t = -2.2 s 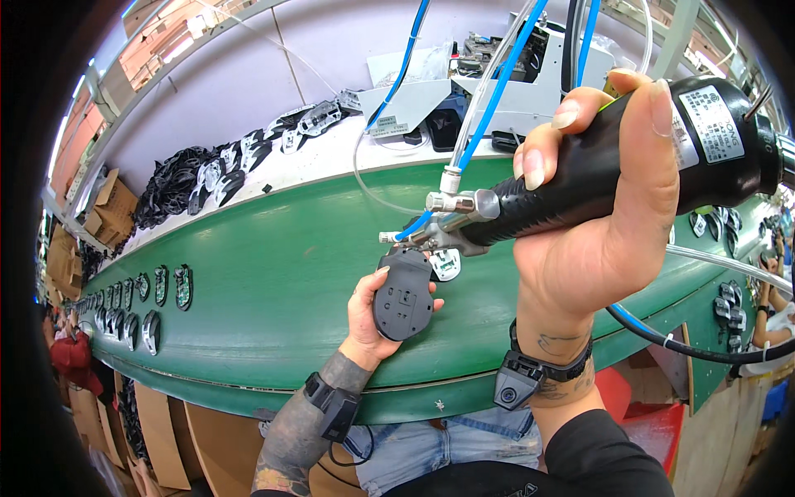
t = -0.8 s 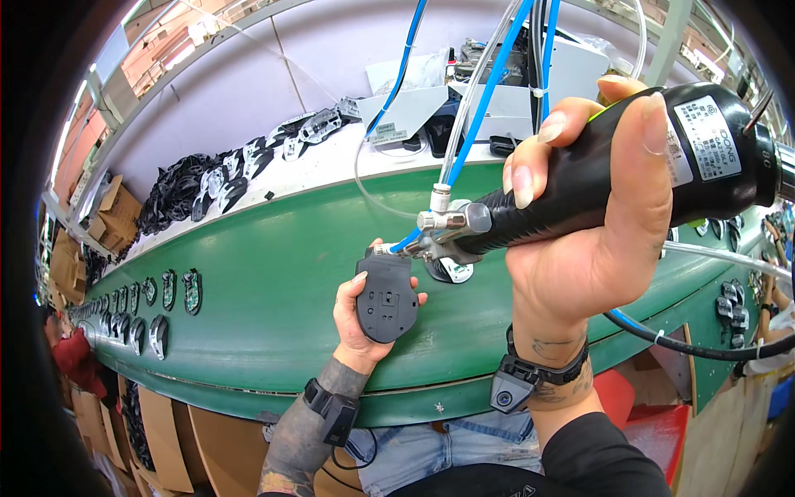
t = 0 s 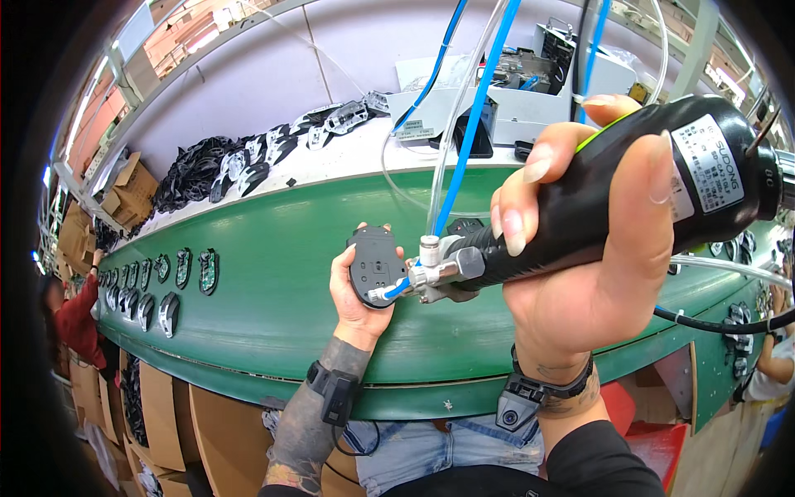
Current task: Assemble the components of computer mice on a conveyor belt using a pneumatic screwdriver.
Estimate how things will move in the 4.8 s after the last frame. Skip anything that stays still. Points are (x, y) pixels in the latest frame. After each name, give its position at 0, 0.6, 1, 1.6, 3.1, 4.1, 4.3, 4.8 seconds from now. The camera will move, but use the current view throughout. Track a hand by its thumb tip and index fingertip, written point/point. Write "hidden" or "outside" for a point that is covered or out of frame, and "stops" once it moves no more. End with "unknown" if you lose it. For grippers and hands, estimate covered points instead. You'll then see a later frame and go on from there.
black pneumatic screwdriver: (609, 199) (579, 191) (623, 216) (587, 220) (605, 192) (655, 182) (646, 187) (642, 186)
black and silver mouse: (375, 265) (373, 266) (389, 272) (401, 271) (448, 290) stops
black mouse base with circuit board: (209, 271) (209, 271) (209, 271) (209, 271) hidden (423, 271) (429, 281) (420, 291)
black and silver mouse top shell: (169, 313) (169, 313) (169, 313) (169, 313) (221, 260) hidden hidden hidden
left hand: (349, 249)/(365, 225) (349, 248)/(367, 231) (370, 248)/(388, 234) (397, 255)/(405, 237) (235, 260)/(223, 246) (375, 240)/(406, 234) (381, 251)/(419, 250) (389, 262)/(430, 259)
right hand: (676, 157)/(591, 99) (590, 156)/(542, 99) (736, 193)/(640, 99) (675, 195)/(553, 105) (638, 151)/(581, 113) (699, 150)/(634, 96) (710, 171)/(634, 92) (734, 201)/(644, 98)

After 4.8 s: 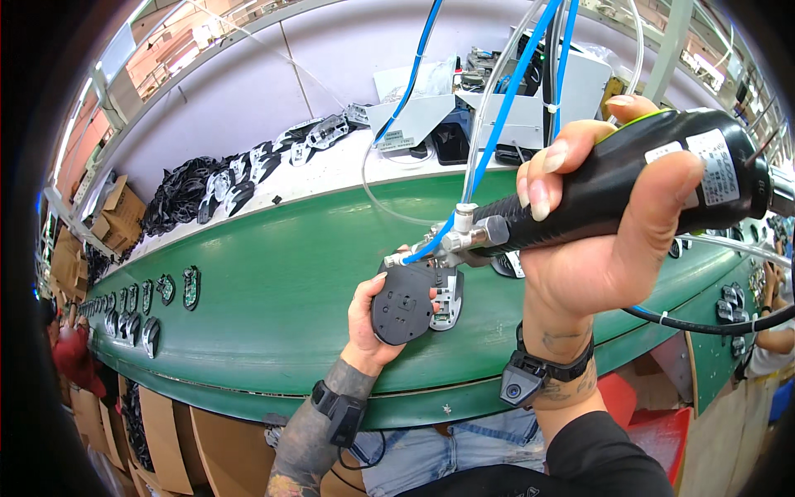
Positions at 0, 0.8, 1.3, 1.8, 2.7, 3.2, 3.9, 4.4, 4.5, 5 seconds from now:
black pneumatic screwdriver: (615, 184) (620, 178) (609, 176) (634, 194) (561, 201) (590, 221) (545, 240) (627, 209) (637, 207) (615, 203)
black mouse base with circuit board: (402, 303) (392, 291) (392, 294) (371, 278) (366, 281) (370, 288) (371, 284) (378, 271) (384, 273) (450, 287)
left hand: (376, 274)/(417, 268) (362, 268)/(392, 259) (361, 272)/(396, 262) (346, 261)/(365, 245) (339, 269)/(364, 250) (360, 266)/(386, 254) (365, 267)/(392, 253) (403, 280)/(385, 252) (407, 281)/(388, 251) (191, 308)/(171, 296)
right hand: (710, 190)/(612, 96) (694, 173)/(614, 94) (674, 167)/(593, 94) (732, 198)/(635, 101) (603, 197)/(513, 119) (734, 225)/(607, 97) (689, 240)/(540, 110) (758, 191)/(628, 84) (762, 193)/(641, 91) (730, 178)/(601, 97)

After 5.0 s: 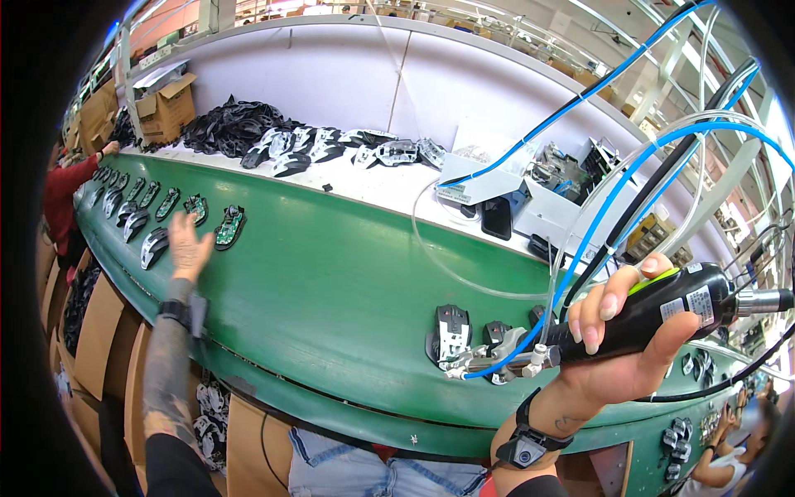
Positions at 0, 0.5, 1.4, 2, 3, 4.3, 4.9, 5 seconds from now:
black pneumatic screwdriver: (634, 321) (609, 307) (608, 306) (606, 305) (630, 303) (632, 310) (633, 319) (629, 319)
black mouse base with circuit board: (230, 227) (230, 227) (248, 221) (247, 242) (445, 319) (458, 313) (437, 299) (433, 293)
black and silver mouse top shell: (154, 247) (172, 235) hidden hidden hidden hidden hidden hidden
left hand: (206, 235)/(194, 212) (184, 241)/(167, 225) (259, 224)/(253, 206) (265, 231)/(252, 208) (423, 296)/(442, 286) (415, 289)/(439, 276) (402, 276)/(417, 265) (396, 269)/(412, 259)
right hand: (699, 326)/(651, 260) (672, 307)/(629, 250) (676, 305)/(633, 245) (676, 308)/(629, 244) (692, 328)/(660, 252) (693, 329)/(662, 257) (700, 345)/(674, 264) (699, 344)/(669, 262)

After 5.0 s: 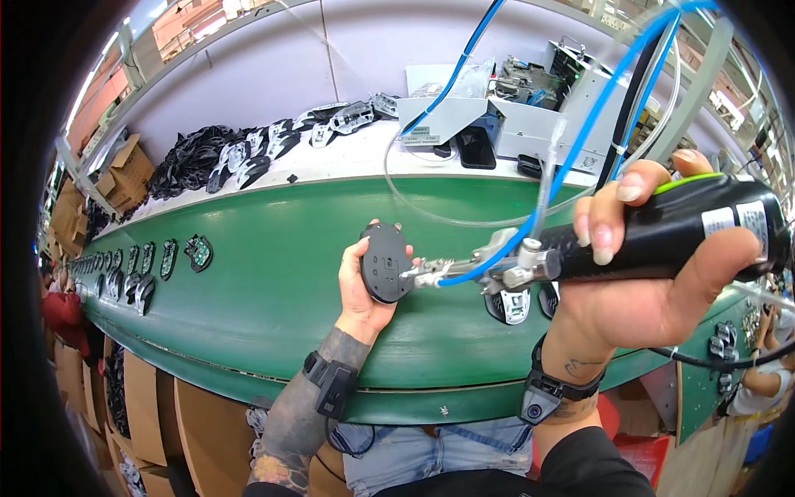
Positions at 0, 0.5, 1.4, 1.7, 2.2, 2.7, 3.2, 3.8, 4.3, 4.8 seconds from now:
black pneumatic screwdriver: (646, 232) (620, 227) (640, 240) (630, 239) (609, 231) (626, 230) (585, 213) (598, 214) (613, 213) (671, 214)
black mouse base with circuit board: (385, 262) (380, 261) (398, 267) (400, 268) (399, 269) (436, 276) (447, 282) stops
black mouse base with circuit board: (199, 252) (199, 252) (199, 252) (199, 252) (199, 252) (199, 252) (199, 252) (199, 252) (248, 257) (360, 268)
black and silver mouse top shell: (144, 293) (144, 293) (144, 293) (144, 293) (144, 293) (144, 293) (132, 303) (197, 255) hidden hidden
left hand: (366, 241)/(382, 223) (354, 240)/(373, 216) (378, 245)/(394, 230) (381, 249)/(397, 230) (390, 254)/(396, 235) (408, 258)/(392, 234) (168, 296)/(150, 283) (210, 232)/(198, 231) (266, 239)/(251, 227) (357, 247)/(351, 227)
right hand: (747, 254)/(679, 140) (721, 244)/(627, 128) (744, 263)/(663, 132) (731, 260)/(632, 130) (720, 245)/(594, 128) (701, 196)/(628, 143) (652, 177)/(598, 142) (641, 175)/(590, 145) (672, 174)/(600, 134) (719, 196)/(651, 139)

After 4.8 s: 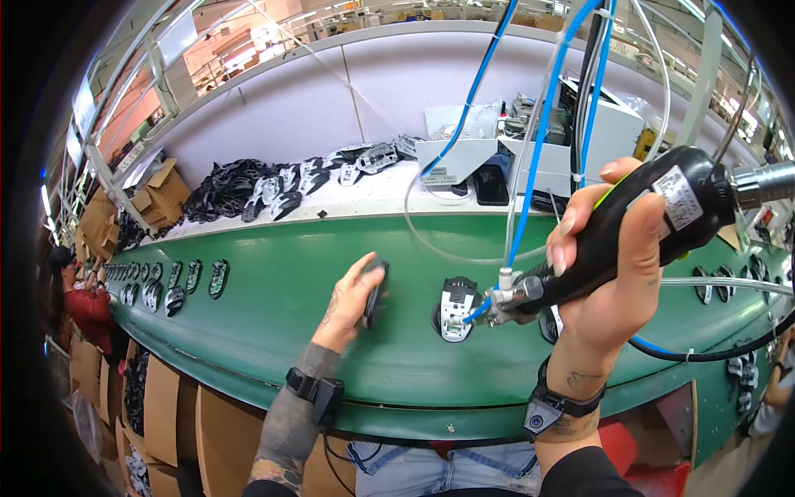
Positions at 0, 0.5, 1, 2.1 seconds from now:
black pneumatic screwdriver: (621, 230) (604, 240) (599, 246) (606, 238)
black mouse base with circuit board: (374, 293) (424, 306) (425, 311) (413, 297)
left hand: (377, 277)/(373, 259) (411, 298)/(434, 286) (415, 305)/(437, 284) (390, 280)/(413, 264)
right hand: (661, 204)/(604, 164) (717, 275)/(632, 153) (714, 281)/(625, 158) (702, 240)/(619, 154)

